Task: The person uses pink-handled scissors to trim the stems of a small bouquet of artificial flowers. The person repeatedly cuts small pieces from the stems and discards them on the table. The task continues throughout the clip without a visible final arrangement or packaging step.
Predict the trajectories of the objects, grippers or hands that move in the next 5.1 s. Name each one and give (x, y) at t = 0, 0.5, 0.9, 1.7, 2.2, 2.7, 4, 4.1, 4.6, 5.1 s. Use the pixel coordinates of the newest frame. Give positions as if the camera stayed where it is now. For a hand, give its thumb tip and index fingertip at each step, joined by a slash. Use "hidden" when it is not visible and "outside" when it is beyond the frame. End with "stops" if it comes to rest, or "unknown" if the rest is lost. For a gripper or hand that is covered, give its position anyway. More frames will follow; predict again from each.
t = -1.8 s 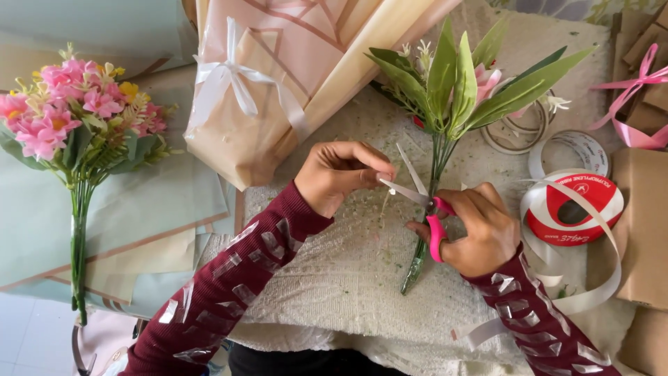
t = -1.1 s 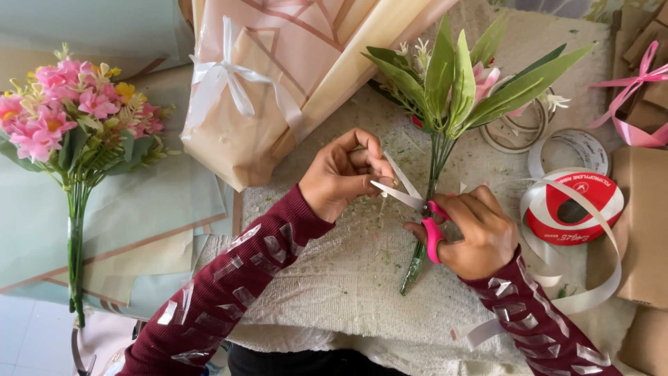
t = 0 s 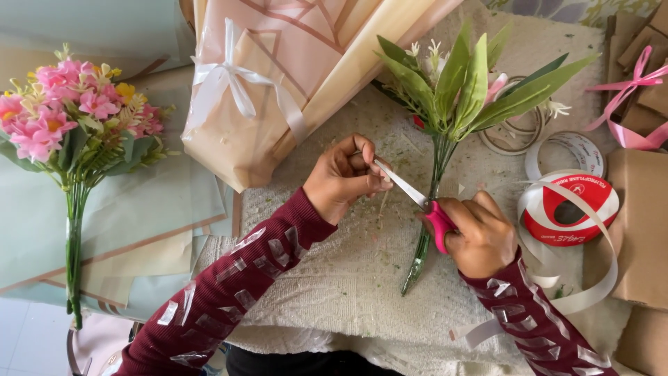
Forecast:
pink-handled scissors: (427, 205) (423, 212) (424, 212) (421, 217) (426, 211) (464, 179) (422, 206) stops
small thin stem piece: (371, 164) (376, 177) (376, 179) (376, 181) (385, 184) (360, 164) (386, 184) (381, 190) (383, 186) (384, 183)
left hand: (390, 185)/(371, 159) (394, 192)/(379, 165) (394, 194)/(377, 171) (397, 193)/(380, 170) (404, 199)/(397, 179) (372, 163)/(378, 157) (402, 193)/(398, 167) (400, 197)/(398, 171) (398, 195)/(397, 170) (396, 192)/(390, 173)
right hand: (416, 211)/(426, 210) (407, 223)/(432, 208) (411, 220)/(433, 210) (417, 221)/(429, 219) (420, 216)/(432, 211) (432, 189)/(456, 176) (401, 221)/(425, 196) (401, 221)/(425, 198) (395, 234)/(424, 200) (397, 231)/(427, 201)

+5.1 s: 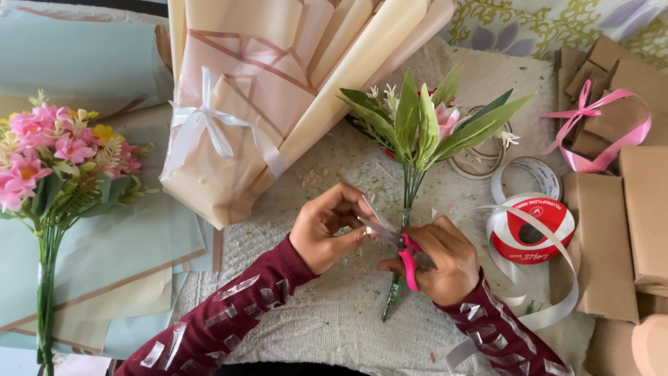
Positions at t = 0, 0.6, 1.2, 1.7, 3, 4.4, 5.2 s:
left hand: (374, 231)/(368, 214) (364, 228)/(367, 212) (363, 226)/(368, 213) (366, 224)/(367, 216) (380, 237)/(366, 222) (356, 230)/(339, 216) (376, 229)/(348, 206)
right hand: (377, 266)/(405, 236) (374, 277)/(404, 237) (373, 278)/(404, 239) (374, 281)/(404, 244) (378, 277)/(404, 247) (376, 260)/(407, 241) (381, 260)/(408, 237)

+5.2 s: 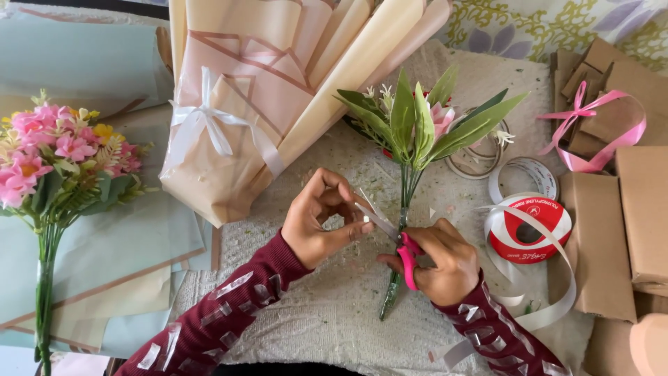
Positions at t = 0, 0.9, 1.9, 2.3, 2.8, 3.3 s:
pink-handled scissors: (400, 238) (397, 241) (396, 244) (410, 229) (447, 207) (445, 209)
small thin stem piece: (362, 214) (353, 214) (353, 216) (342, 210) hidden hidden
left hand: (373, 227)/(346, 204) (363, 226)/(335, 207) (365, 228)/(341, 210) (365, 217)/(343, 205) (358, 200)/(362, 188) (344, 177)/(347, 180)
right hand: (379, 258)/(405, 235) (381, 253)/(404, 244) (379, 260)/(404, 246) (395, 240)/(413, 235) (419, 219)/(438, 216) (417, 220)/(436, 218)

